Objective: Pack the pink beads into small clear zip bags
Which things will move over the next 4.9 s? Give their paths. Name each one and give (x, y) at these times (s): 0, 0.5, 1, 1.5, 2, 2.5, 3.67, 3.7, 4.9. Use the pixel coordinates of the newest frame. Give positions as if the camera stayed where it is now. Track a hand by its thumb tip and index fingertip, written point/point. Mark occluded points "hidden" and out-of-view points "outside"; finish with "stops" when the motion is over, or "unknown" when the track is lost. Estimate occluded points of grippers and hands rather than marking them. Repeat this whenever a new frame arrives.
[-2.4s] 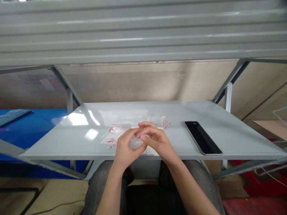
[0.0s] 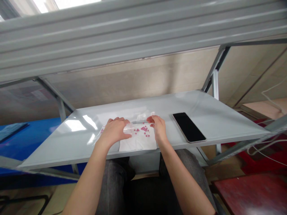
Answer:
small clear zip bag: (129, 128) (139, 125) (135, 138) (131, 141) (130, 148) (150, 113) hidden hidden (142, 116)
left hand: (131, 134)/(130, 126) (141, 128)/(137, 121) (135, 125)/(131, 131) (131, 130)/(126, 135) (136, 133)/(130, 139) (125, 122)/(122, 129) (124, 123)/(122, 129) (124, 123)/(122, 129) (112, 135)/(111, 130)
right hand: (152, 116)/(149, 120) (142, 123)/(144, 126) (137, 124)/(141, 130) (134, 129)/(139, 134) (134, 134)/(142, 144) (153, 107)/(154, 107) (146, 121)/(142, 124) (146, 121)/(142, 124) (138, 124)/(135, 126)

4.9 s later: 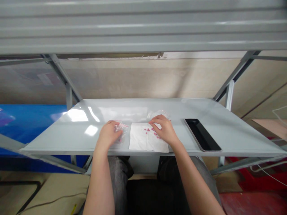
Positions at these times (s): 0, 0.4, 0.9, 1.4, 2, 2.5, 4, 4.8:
small clear zip bag: (122, 128) (123, 131) (140, 134) (145, 135) (147, 137) (150, 137) (138, 132) (138, 129)
left hand: (121, 131)/(120, 126) (120, 124)/(120, 125) (140, 131)/(142, 137) (149, 133)/(142, 138) (147, 137)/(143, 142) (146, 137)/(142, 144) (144, 137)/(141, 127) (141, 137)/(140, 129)
right hand: (151, 123)/(148, 125) (142, 129)/(139, 128) (144, 128)/(143, 132) (145, 136)/(147, 137) (145, 135)/(150, 139) (155, 135)/(155, 141) (162, 123)/(163, 129) (158, 128)/(158, 132)

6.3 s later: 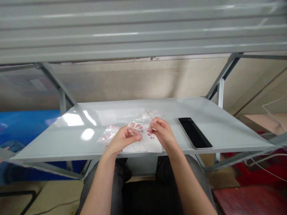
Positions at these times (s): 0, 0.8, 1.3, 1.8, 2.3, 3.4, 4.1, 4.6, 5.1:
small clear zip bag: (141, 124) (140, 124) (133, 130) (130, 131) (131, 130) (129, 129) (137, 134) (133, 135) (136, 136)
left hand: (142, 137)/(142, 131) (133, 128)/(133, 129) (130, 134)/(124, 141) (126, 133)/(122, 136) (128, 130)/(123, 135) (124, 126)/(121, 131) (131, 133)/(127, 135) (126, 125)/(124, 129) (141, 136)/(139, 141)
right hand: (150, 123)/(153, 127) (145, 128)/(149, 131) (143, 130)/(144, 134) (152, 125)/(152, 128) (154, 123)/(149, 123) (149, 127)/(147, 128) (146, 126)/(148, 133) (141, 135)/(146, 140) (140, 132)/(146, 137)

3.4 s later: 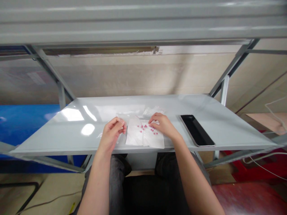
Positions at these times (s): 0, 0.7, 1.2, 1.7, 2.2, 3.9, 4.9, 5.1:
small clear zip bag: (131, 124) (140, 131) (134, 131) (138, 132) (138, 133) (150, 102) (149, 107) (156, 106)
left hand: (125, 122)/(122, 127) (133, 129)/(129, 131) (128, 121)/(125, 124) (143, 132)/(141, 137) (140, 133)/(137, 139) (141, 144)/(145, 145) unknown
right hand: (151, 123)/(149, 125) (149, 122)/(150, 129) (143, 131)/(148, 136) (142, 128)/(148, 133) (138, 130)/(145, 134) (159, 93)/(157, 93) (153, 108)/(150, 112) (147, 113)/(143, 116)

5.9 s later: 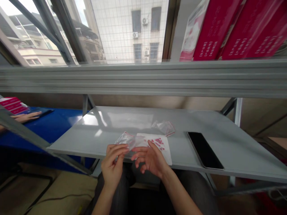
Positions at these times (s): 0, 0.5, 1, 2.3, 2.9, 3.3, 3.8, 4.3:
small clear zip bag: (135, 143) (137, 147) (138, 146) (140, 156) (142, 165) (141, 164) (141, 164) (143, 169)
left hand: (123, 150)/(127, 150) (128, 160)/(132, 160) (124, 148)/(121, 143) (132, 154)/(124, 145) (143, 164)/(141, 177) (140, 167)/(138, 180) (137, 167)/(136, 183) (151, 175)/(145, 154)
right hand: (148, 140)/(134, 153) (145, 150)/(146, 150) (149, 147)/(146, 145) (146, 160)/(148, 162) (141, 170)/(145, 170) (141, 167)/(146, 171) (146, 167)/(149, 170) (149, 170)/(152, 172)

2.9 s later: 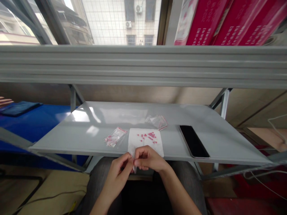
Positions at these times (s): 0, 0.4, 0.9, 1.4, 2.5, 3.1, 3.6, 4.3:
small clear zip bag: (134, 159) (133, 159) (134, 159) (135, 164) (133, 160) (129, 141) (134, 137) (135, 136)
left hand: (135, 158)/(133, 171) (132, 162)/(130, 174) (129, 162)/(127, 177) (142, 169)/(136, 148) (139, 164)/(137, 149) (135, 146)/(134, 136) (138, 142)/(137, 134) (138, 142)/(136, 135)
right hand: (132, 164)/(137, 164) (133, 161)/(137, 165) (138, 161)/(141, 164) (141, 163)/(144, 165) (145, 164)/(135, 158) (156, 137)/(154, 139) (159, 135)/(157, 138) (156, 135)/(153, 138)

